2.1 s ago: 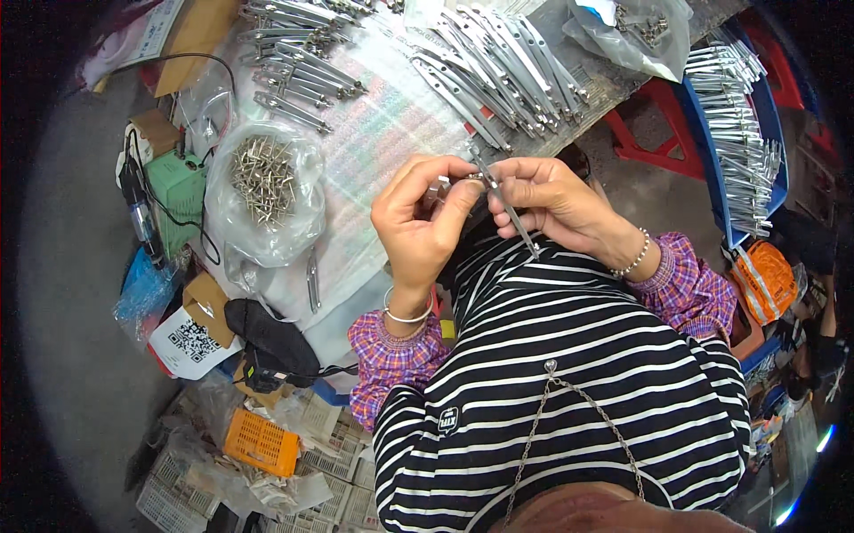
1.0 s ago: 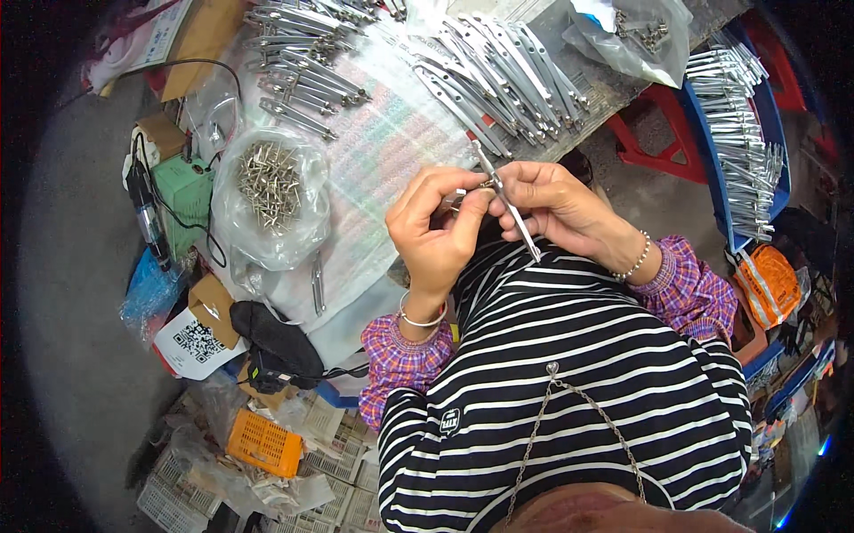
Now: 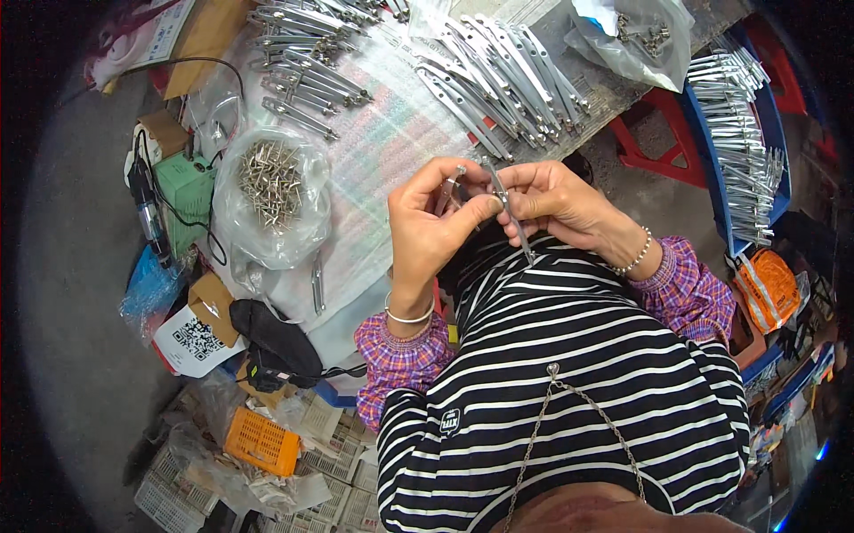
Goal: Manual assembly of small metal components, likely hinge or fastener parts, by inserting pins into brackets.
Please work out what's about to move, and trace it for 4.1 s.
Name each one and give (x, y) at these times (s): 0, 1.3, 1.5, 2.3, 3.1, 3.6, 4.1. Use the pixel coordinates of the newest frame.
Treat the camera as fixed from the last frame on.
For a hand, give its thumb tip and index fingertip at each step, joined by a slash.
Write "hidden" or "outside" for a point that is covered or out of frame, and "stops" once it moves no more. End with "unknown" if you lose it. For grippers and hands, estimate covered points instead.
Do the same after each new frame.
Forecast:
flat chrome lever bar: (508, 209) (519, 196) (518, 193) (514, 180) (519, 190) (514, 186) (503, 191)
flat chrome lever bar: (452, 188) (454, 224) (459, 224) (466, 194) (487, 196) (481, 191) (482, 190)
steel pivot pin with collar: (496, 196) (493, 199) (494, 199) (487, 174) (493, 192) (485, 183) (490, 185)
left hand: (493, 198)/(482, 176) (483, 208)/(476, 191) (486, 206)/(479, 190) (467, 190)/(458, 169) (486, 199)/(476, 183) (480, 191)/(471, 171) (485, 193)/(473, 173)
right hand: (507, 201)/(486, 189) (519, 189)/(502, 177) (518, 192)/(506, 176) (513, 173)/(501, 153) (506, 195)/(499, 177) (512, 189)/(504, 168) (503, 192)/(498, 178)

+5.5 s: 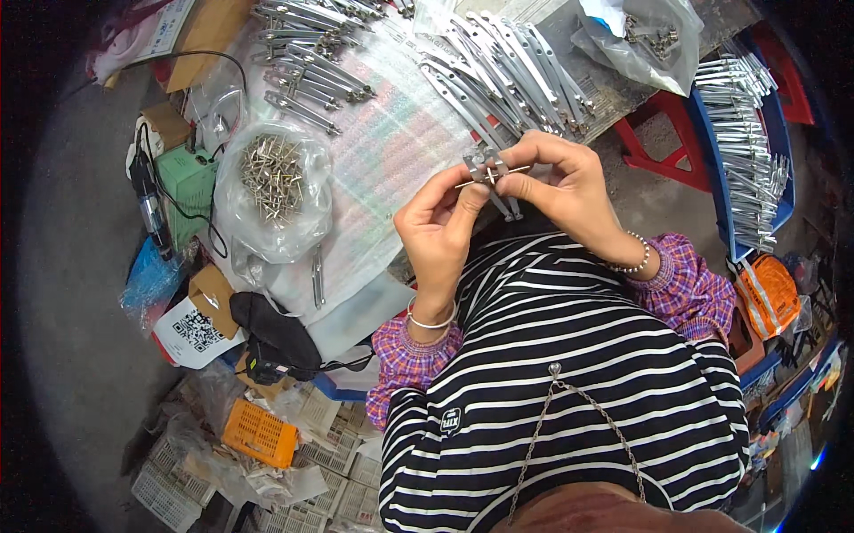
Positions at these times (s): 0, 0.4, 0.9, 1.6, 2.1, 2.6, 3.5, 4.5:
flat chrome lever bar: (503, 183) (507, 183) (505, 184) (497, 185) (481, 168) (482, 167) (479, 177) (476, 180)
flat chrome lever bar: (484, 184) (487, 186) (487, 185) (480, 184) (465, 168) (467, 167) (462, 175) (460, 181)
steel pivot pin with collar: (491, 176) (494, 178) (493, 176) (486, 177) (469, 158) (471, 157) (469, 167) (468, 169)
left hand: (482, 186)/(474, 166) (484, 186)/(475, 169) (484, 184)/(476, 169) (479, 183)/(470, 168) (462, 167)/(451, 151) (468, 169)/(452, 146) (464, 165)/(462, 163) (469, 176)/(458, 175)
right hand: (504, 187)/(502, 170) (505, 190)/(507, 171) (501, 189)/(503, 173) (495, 191)/(497, 171) (490, 198)/(485, 173) (488, 194)/(491, 181) (482, 204)/(478, 183) (479, 211)/(482, 193)

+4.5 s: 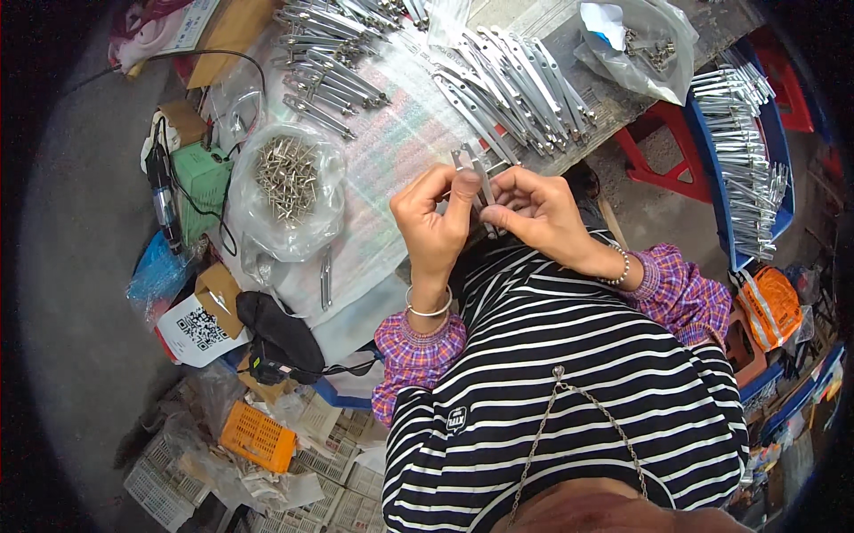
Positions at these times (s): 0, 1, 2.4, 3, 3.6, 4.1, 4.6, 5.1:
flat chrome lever bar: (328, 278) (328, 278) (328, 278) (328, 278) (328, 278) (325, 272) (318, 276) (447, 218)
left hand: (478, 182)/(468, 181) (485, 179)/(464, 150) (461, 188)/(457, 190) (473, 194)/(476, 181) (488, 208)/(493, 193) (332, 274)/(318, 265) (327, 282)/(317, 276) (388, 242)/(378, 231)
right hand: (487, 215)/(490, 199) (493, 206)/(492, 195) (489, 212)/(488, 196) outside unknown

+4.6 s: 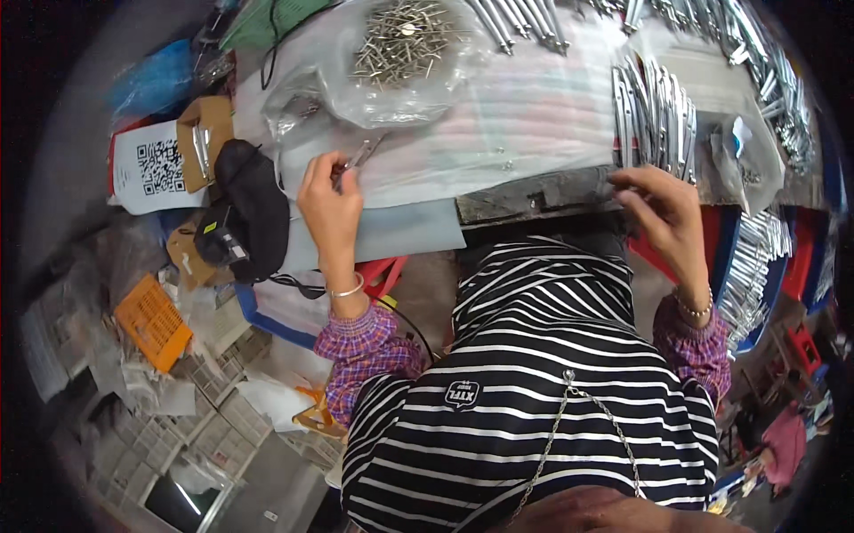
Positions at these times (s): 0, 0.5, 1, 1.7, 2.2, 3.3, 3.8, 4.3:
flat chrome lever bar: (355, 160) (576, 180) (589, 168) (483, 160) (582, 142) (649, 196) (635, 191) (638, 193)
steel pivot pin with collar: hidden hidden hidden hidden hidden hidden (482, 144) (591, 177)
left hand: (355, 173)/(349, 160) (502, 163)/(501, 146) (315, 100)/(306, 90) (302, 108)/(293, 100) (302, 106)/(293, 101) (287, 106)/(283, 95) (472, 138)/(478, 125) (578, 173)/(589, 167)
right hand: (629, 196)/(619, 178) (567, 199)/(552, 188) (586, 186)/(584, 175) (501, 163)/(506, 160) (553, 168)/(544, 158) (620, 193)/(609, 184) (598, 193)/(588, 185) (598, 187)/(593, 177)

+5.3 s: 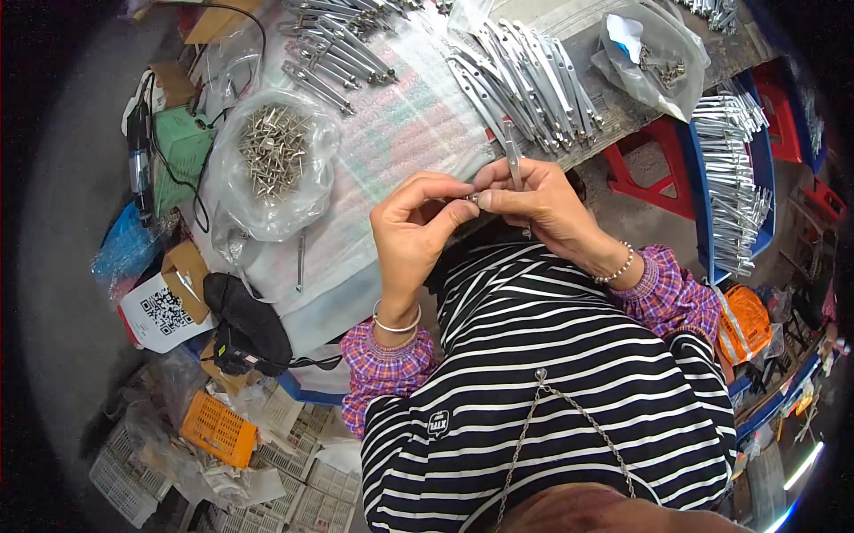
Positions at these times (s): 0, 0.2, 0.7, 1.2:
flat chrome lever bar: (516, 173) (517, 174) (517, 174) (484, 193)
steel pivot pin with collar: (468, 199) (473, 203) (476, 206) (441, 197)
left hand: (472, 205)/(467, 190) (477, 212)/(470, 195) (474, 213)/(474, 197) (454, 197)/(456, 188)
right hand: (486, 201)/(478, 187) (486, 201)/(480, 185) (488, 201)/(479, 183) (505, 209)/(482, 178)

